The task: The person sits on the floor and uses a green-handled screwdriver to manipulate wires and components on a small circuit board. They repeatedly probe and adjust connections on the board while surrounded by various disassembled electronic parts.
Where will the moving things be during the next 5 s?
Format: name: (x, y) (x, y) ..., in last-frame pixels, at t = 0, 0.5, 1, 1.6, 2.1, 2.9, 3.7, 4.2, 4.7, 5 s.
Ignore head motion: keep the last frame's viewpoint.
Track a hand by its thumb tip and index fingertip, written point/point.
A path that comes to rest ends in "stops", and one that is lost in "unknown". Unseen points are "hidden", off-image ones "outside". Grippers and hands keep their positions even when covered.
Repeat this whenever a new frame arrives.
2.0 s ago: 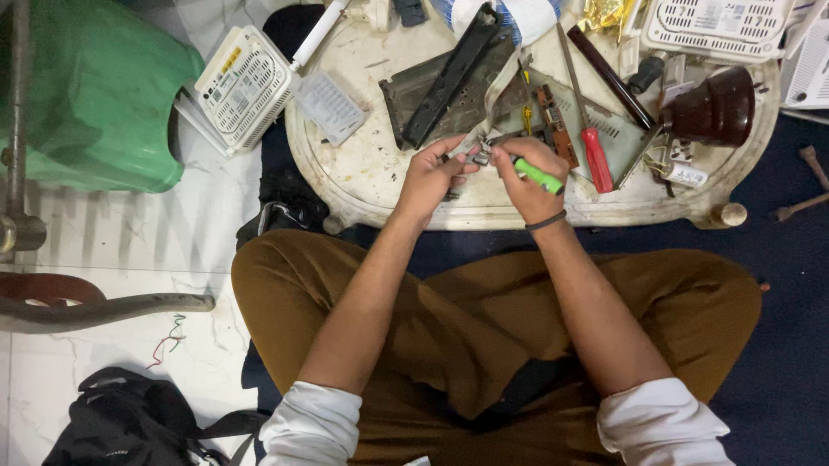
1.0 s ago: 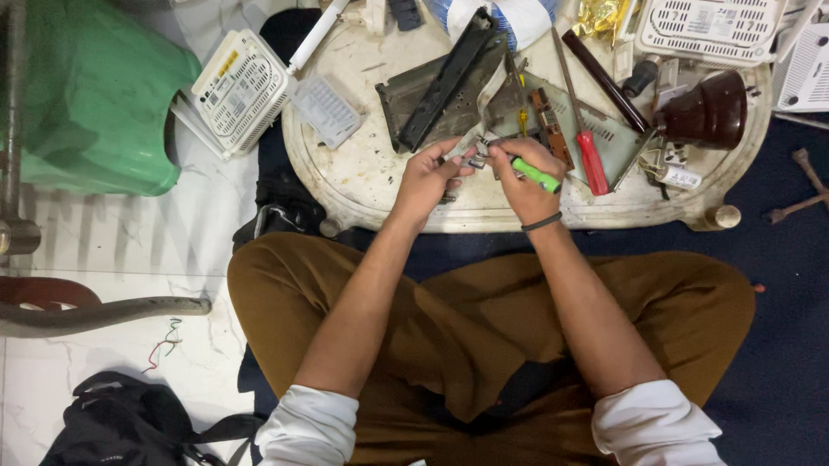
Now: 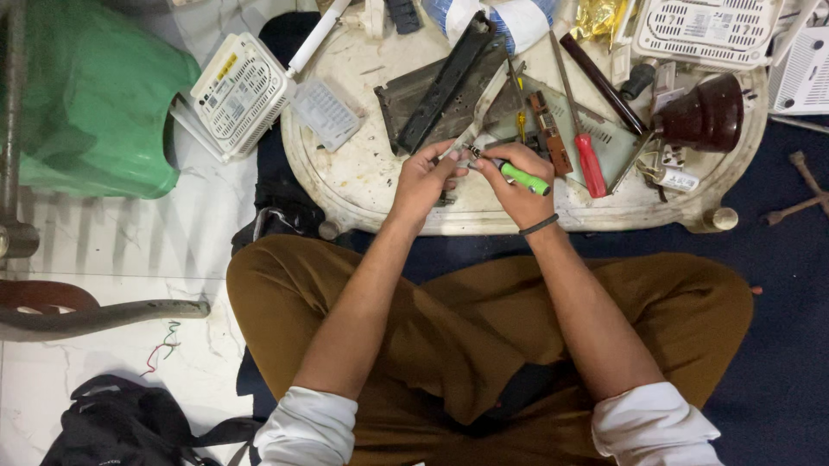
green-handled screwdriver: (521, 176) (515, 175) (526, 170) (527, 173) (526, 176) (530, 174) (572, 123) (617, 124) stops
white ribbon cable: (482, 107) (475, 108) (478, 108) (482, 104) (484, 104) (481, 102) (516, 114) (587, 118) (581, 119) (580, 121)
small green circuit board: (444, 199) (444, 199) (444, 199) (444, 199) (444, 199) (444, 199) hidden hidden (441, 173) (434, 165)
left hand: (455, 154)/(462, 142) (451, 151)/(458, 142) (453, 155)/(458, 143) (455, 155)/(460, 142) (459, 158)/(464, 141) (458, 157)/(465, 141) (470, 160)/(483, 146) (471, 163)/(474, 146) (457, 201)/(428, 150) (440, 199)/(419, 150)
right hand: (479, 163)/(488, 153) (475, 167)/(481, 152) (483, 157)/(489, 149) (486, 157)/(491, 148) (486, 158)/(491, 151) (491, 154)/(496, 147) (535, 130)/(528, 107) (578, 116)/(575, 105) stops

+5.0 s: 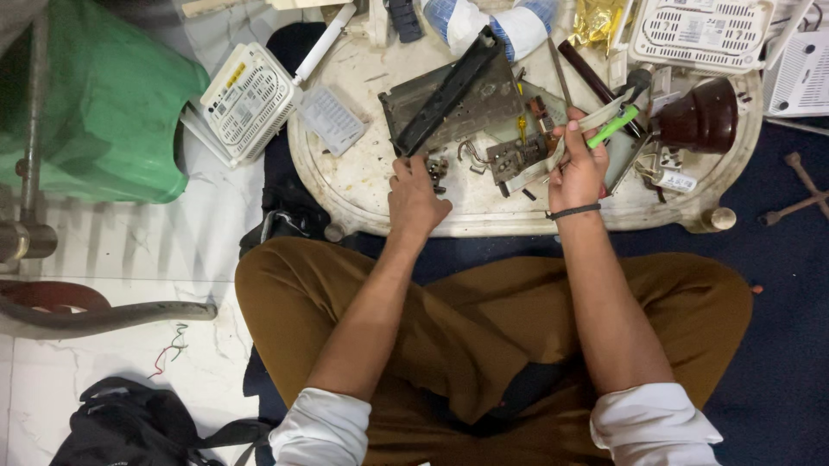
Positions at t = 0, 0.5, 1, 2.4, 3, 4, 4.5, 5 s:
green-handled screwdriver: (610, 128) (610, 128) (580, 128) (465, 172) (517, 125) (474, 173) (542, 134) (535, 136)
white ribbon cable: (578, 129) (583, 126) (539, 151) (438, 122) (442, 122) (452, 117) (458, 119) (448, 125)
gray metal mechanism plate: (516, 158) (516, 158) (516, 158) (516, 158) (500, 160) (517, 156) (504, 171) (503, 171)
small green circuit board: (435, 172) (472, 162) (442, 172) hidden hidden (406, 187) stops
left hand: (442, 206)/(421, 158) (473, 197)/(457, 130) (433, 216)/(424, 154) (445, 170)/(437, 162) (446, 172)/(439, 161) (478, 188)/(459, 174) (473, 189)/(452, 169) (480, 182)/(453, 170)
right hand: (573, 122)/(571, 112) (574, 124)/(573, 112) (541, 134)/(542, 133) (474, 184)/(458, 150) (504, 136)/(508, 130) (467, 178)/(476, 165) (527, 146)/(535, 138) (518, 160)/(535, 151)

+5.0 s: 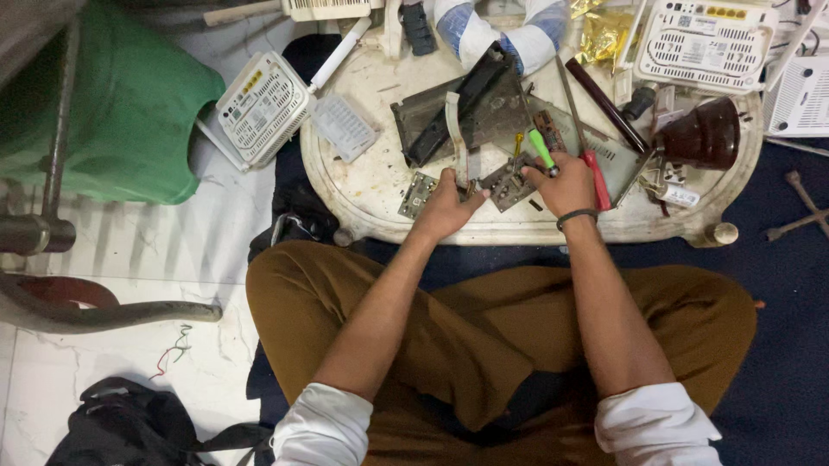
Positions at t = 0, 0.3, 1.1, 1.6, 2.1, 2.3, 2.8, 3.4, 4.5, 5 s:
green-handled screwdriver: (541, 150) (547, 148) (610, 126) (572, 139) (552, 147) (545, 145) (567, 137) (616, 120) (630, 127) (637, 128)
gray metal mechanism plate: (510, 183) (513, 182) (550, 160) (514, 161) (505, 173) (500, 172) (506, 164) (542, 143) (556, 144) (562, 137)
left hand: (487, 193)/(461, 181) (479, 190)/(461, 182) (475, 201)/(464, 183) (450, 183)/(441, 133) (498, 187)/(493, 148) (493, 182)/(489, 148) (491, 173)/(488, 144) (476, 160)/(491, 158) (468, 159)/(487, 163) (479, 187)/(460, 155)
right hand: (525, 172)/(541, 165) (526, 174)/(544, 168) (577, 140)/(588, 135) (538, 157)/(553, 146) (519, 173)/(532, 154) (515, 173)/(526, 153) (529, 164)/(543, 144) (577, 132)/(587, 126) (595, 133)/(602, 129) (605, 130)/(609, 130)

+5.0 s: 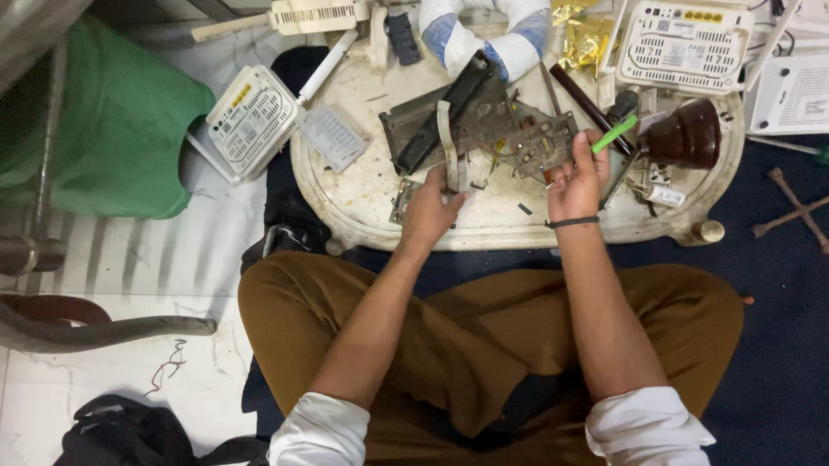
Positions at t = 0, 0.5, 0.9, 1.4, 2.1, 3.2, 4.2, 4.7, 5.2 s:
green-handled screwdriver: (613, 135) (619, 135) (611, 136) (570, 129) (525, 153) (541, 149) (545, 149) (541, 152) (523, 157)
white ribbon cable: (448, 142) (441, 125) (451, 138) (471, 147) (475, 142) (475, 150) stops
gray metal mechanism plate: (541, 145) (550, 141) (542, 145) (506, 157) (480, 173) (475, 174) (486, 187) (488, 197) (491, 198)
long brown circuit board: (553, 172) (553, 172) (553, 172) (553, 172) (553, 172) (532, 146) (526, 163) (523, 164) (522, 180)
left hand: (464, 196)/(444, 166) (447, 165)/(446, 144) (452, 182)/(453, 162) (444, 163)/(456, 160) (490, 208)/(466, 150) (485, 204)/(455, 180) (491, 216)/(459, 195) stops
right hand: (583, 137)/(587, 137) (592, 136)/(592, 132) (585, 136)/(585, 136) (539, 147)/(546, 136) (489, 194)/(500, 159) (535, 170)/(560, 148) (528, 170)/(531, 165) (527, 172)/(529, 163) (512, 168)/(516, 160)

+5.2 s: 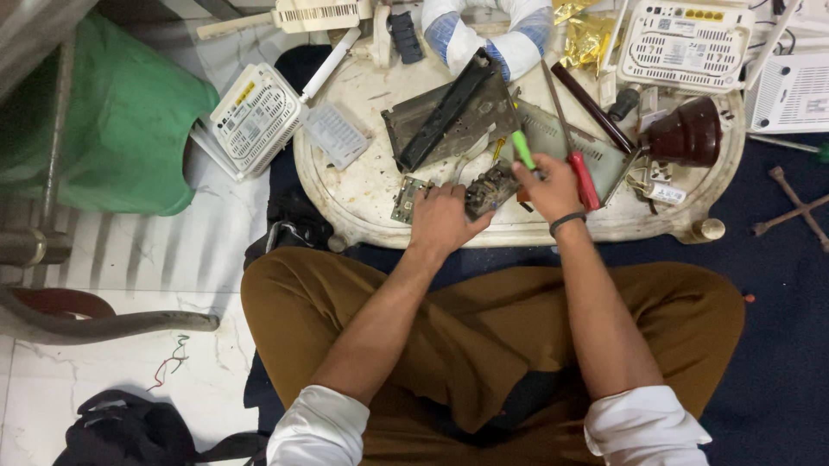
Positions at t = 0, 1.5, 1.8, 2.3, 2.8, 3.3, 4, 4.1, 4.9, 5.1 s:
green-handled screwdriver: (525, 153) (487, 198) (496, 197) (561, 175) (549, 182) (545, 189) (539, 194) stops
white ribbon cable: (474, 150) (472, 153) (474, 158) (473, 161) (471, 159) (489, 141) (490, 150) stops
long brown circuit board: (523, 176) (519, 154) stops
left hand: (491, 215)/(460, 194) (448, 202)/(448, 185) (451, 195)/(449, 190) (458, 200)/(453, 196) (461, 195)/(457, 183) (470, 190)/(474, 170) (473, 188)/(478, 182) (473, 189)/(476, 182) (470, 189)/(474, 177) (471, 189)/(476, 174)
right hand: (513, 164)/(518, 156) (482, 211)/(481, 181) (482, 203)/(488, 186) (533, 163)/(502, 166) (522, 162)/(493, 173) (490, 179)/(493, 171) (487, 179)/(492, 176) stops

